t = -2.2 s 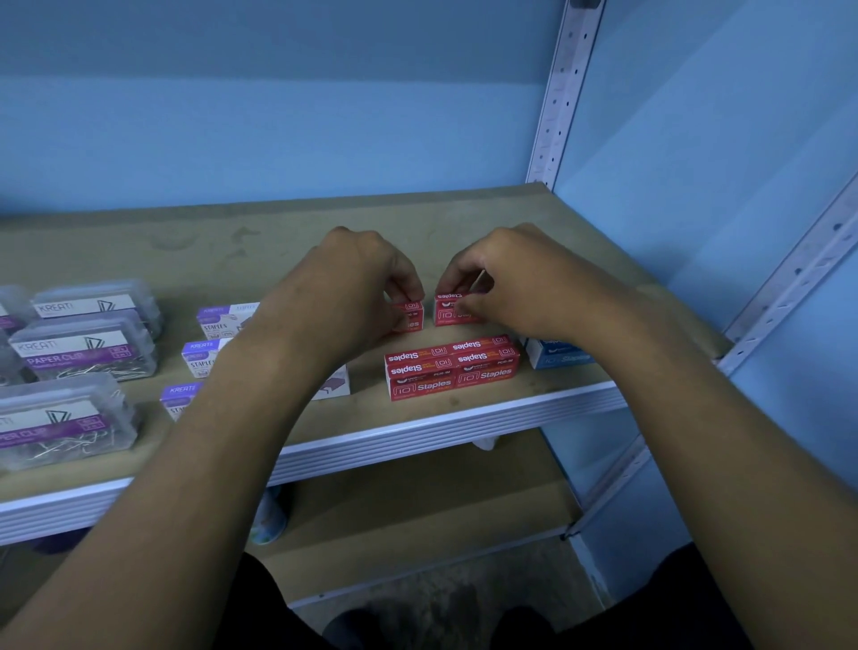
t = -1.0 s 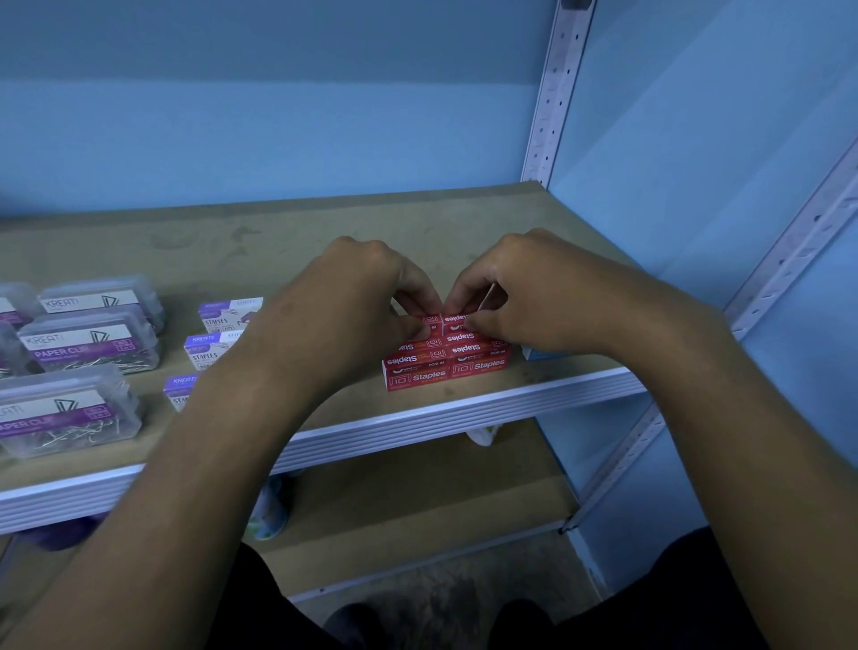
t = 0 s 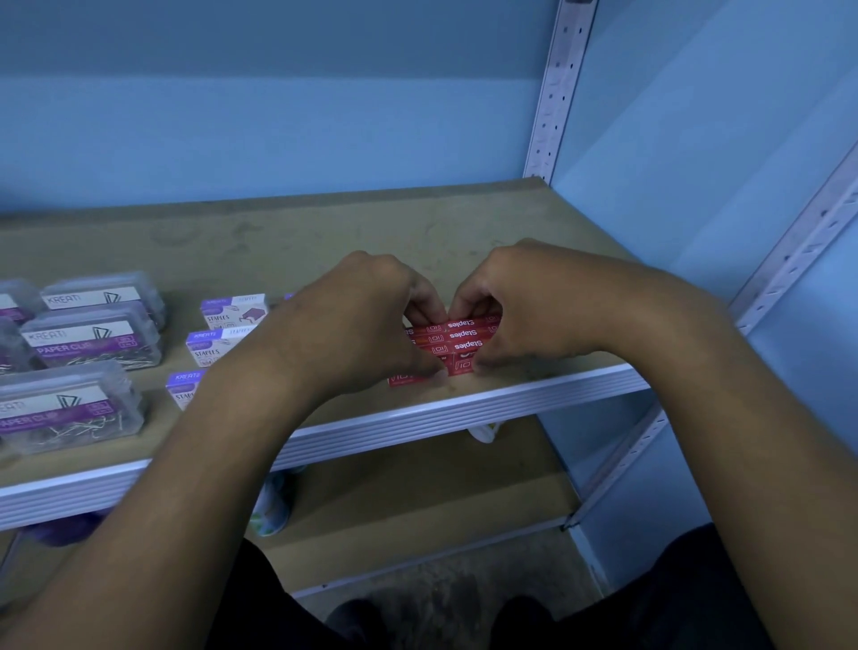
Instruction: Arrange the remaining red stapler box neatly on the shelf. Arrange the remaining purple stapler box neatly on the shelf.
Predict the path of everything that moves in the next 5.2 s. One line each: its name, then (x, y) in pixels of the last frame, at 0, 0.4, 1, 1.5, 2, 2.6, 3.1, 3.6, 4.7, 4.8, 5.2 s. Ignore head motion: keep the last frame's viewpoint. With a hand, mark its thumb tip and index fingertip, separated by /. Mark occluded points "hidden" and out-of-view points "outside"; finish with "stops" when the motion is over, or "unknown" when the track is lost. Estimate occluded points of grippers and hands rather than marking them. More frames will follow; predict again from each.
purple and white staples box: (210, 346) (210, 346) (210, 346) (210, 346) (224, 347) (214, 350) (224, 364) (226, 362) (252, 357) (252, 357) (240, 360)
purple and white staples box: hidden hidden (312, 334) (312, 334) (310, 334) (306, 332) (311, 346) (309, 346) (303, 349) (293, 351) (310, 349)
purple and white staples box: (185, 387) (185, 387) (185, 387) (185, 387) (185, 387) (185, 387) (185, 387) (207, 388) (239, 386) stops
purple and white staples box: (327, 368) (327, 368) (327, 368) (327, 368) (327, 368) (327, 368) (327, 368) (323, 368) (316, 372) stops
left hand: (448, 371)/(451, 321) (450, 374)/(452, 311) (233, 273)/(249, 258) (230, 342)/(243, 311) (241, 342)/(255, 319) (218, 347)/(245, 323) (229, 349)/(253, 345) (247, 390)/(260, 340) (278, 395)/(272, 351) (280, 392)/(272, 329) (234, 288)/(246, 252)
right hand: (460, 368)/(440, 329) (463, 375)/(438, 325) (352, 292)/(333, 278) (310, 317)/(297, 310) (298, 327)/(284, 329) (296, 323)/(274, 321) (308, 331)/(282, 344) (289, 384)/(283, 345) (273, 390)/(284, 362) (256, 373)/(276, 346) (314, 286)/(287, 290)

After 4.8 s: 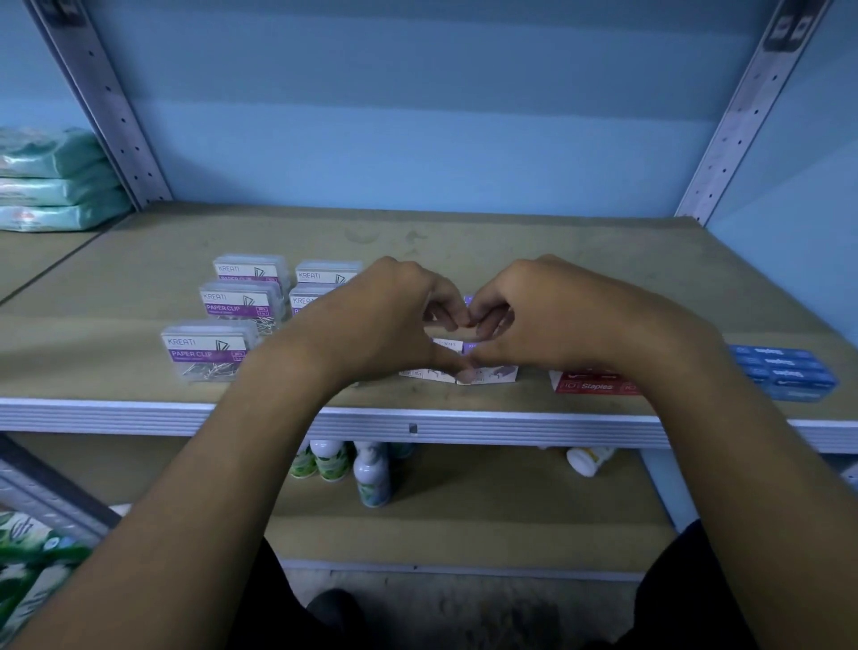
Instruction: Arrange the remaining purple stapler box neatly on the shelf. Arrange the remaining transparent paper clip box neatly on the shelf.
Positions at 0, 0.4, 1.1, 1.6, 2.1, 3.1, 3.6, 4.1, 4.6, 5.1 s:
purple and white staples box: (431, 305) (431, 305) (431, 301) (440, 320) (441, 334) (440, 335) (441, 336) (442, 337) (433, 332) (433, 332)
purple and white staples box: (471, 303) (471, 303) (484, 307) (489, 323) (484, 337) (484, 337) (479, 338) (482, 339) (484, 335) hidden
left hand: (476, 376)/(467, 324) (441, 286)/(451, 258) (418, 288)/(438, 286) (430, 307)/(455, 304) (432, 323)/(457, 325) (451, 372)/(457, 338) (453, 375)/(457, 337) (457, 376)/(455, 335) (363, 283)/(368, 264) (250, 289)/(259, 270)
right hand: (456, 358)/(464, 339) (503, 294)/(478, 294) (499, 297)/(469, 296) (502, 310)/(472, 310) (510, 322)/(471, 336) (475, 377)/(466, 345) (479, 365)/(468, 340) (477, 383)/(465, 342) (425, 301)/(403, 270) (324, 296)/(302, 259)

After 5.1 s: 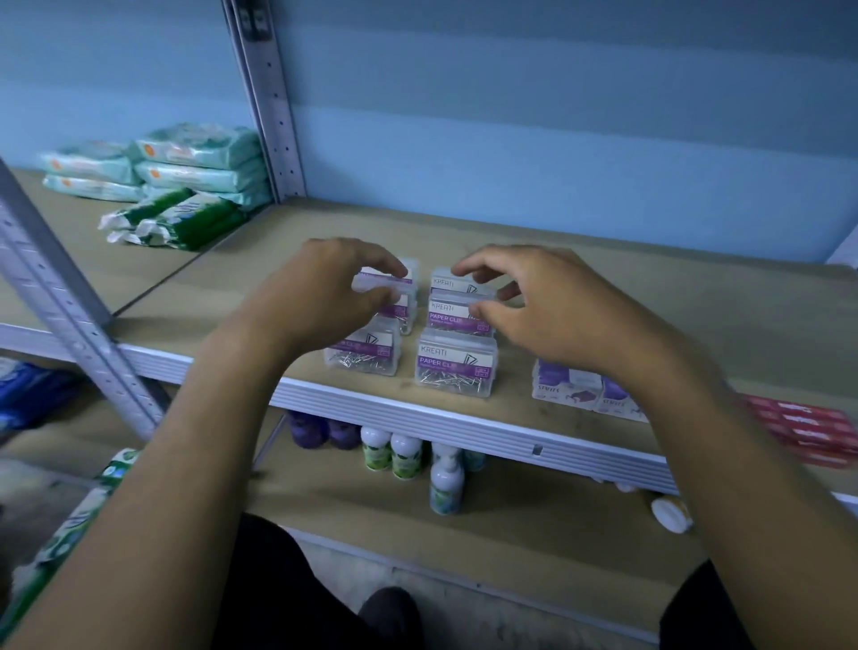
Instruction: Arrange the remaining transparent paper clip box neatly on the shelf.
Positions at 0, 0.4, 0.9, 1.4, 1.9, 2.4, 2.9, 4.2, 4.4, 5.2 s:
clear paper clip box: (397, 271) (397, 271) (397, 271) (397, 271) (397, 271) (397, 271) (397, 271) (385, 288) (387, 297) (389, 295)
clear paper clip box: (461, 283) (461, 283) (461, 283) (461, 283) (461, 283) (461, 283) (461, 283) (452, 297) (452, 305) (457, 307)
left hand: (400, 290)/(406, 272) (388, 297)/(406, 279) (384, 297)/(406, 284) (380, 308)/(402, 300) (379, 356)/(395, 296) (389, 356)/(399, 296) (383, 258)/(380, 230) (378, 276)/(400, 260) (383, 286)/(404, 272) (390, 354)/(415, 287)
right hand: (470, 305)/(452, 267) (469, 315)/(447, 286) (467, 318)/(442, 291) (472, 324)/(440, 310) (454, 387)/(437, 304) (446, 379)/(436, 305) (459, 283)/(456, 244) (465, 287)/(442, 269) (469, 297)/(444, 282) (441, 383)/(435, 285)

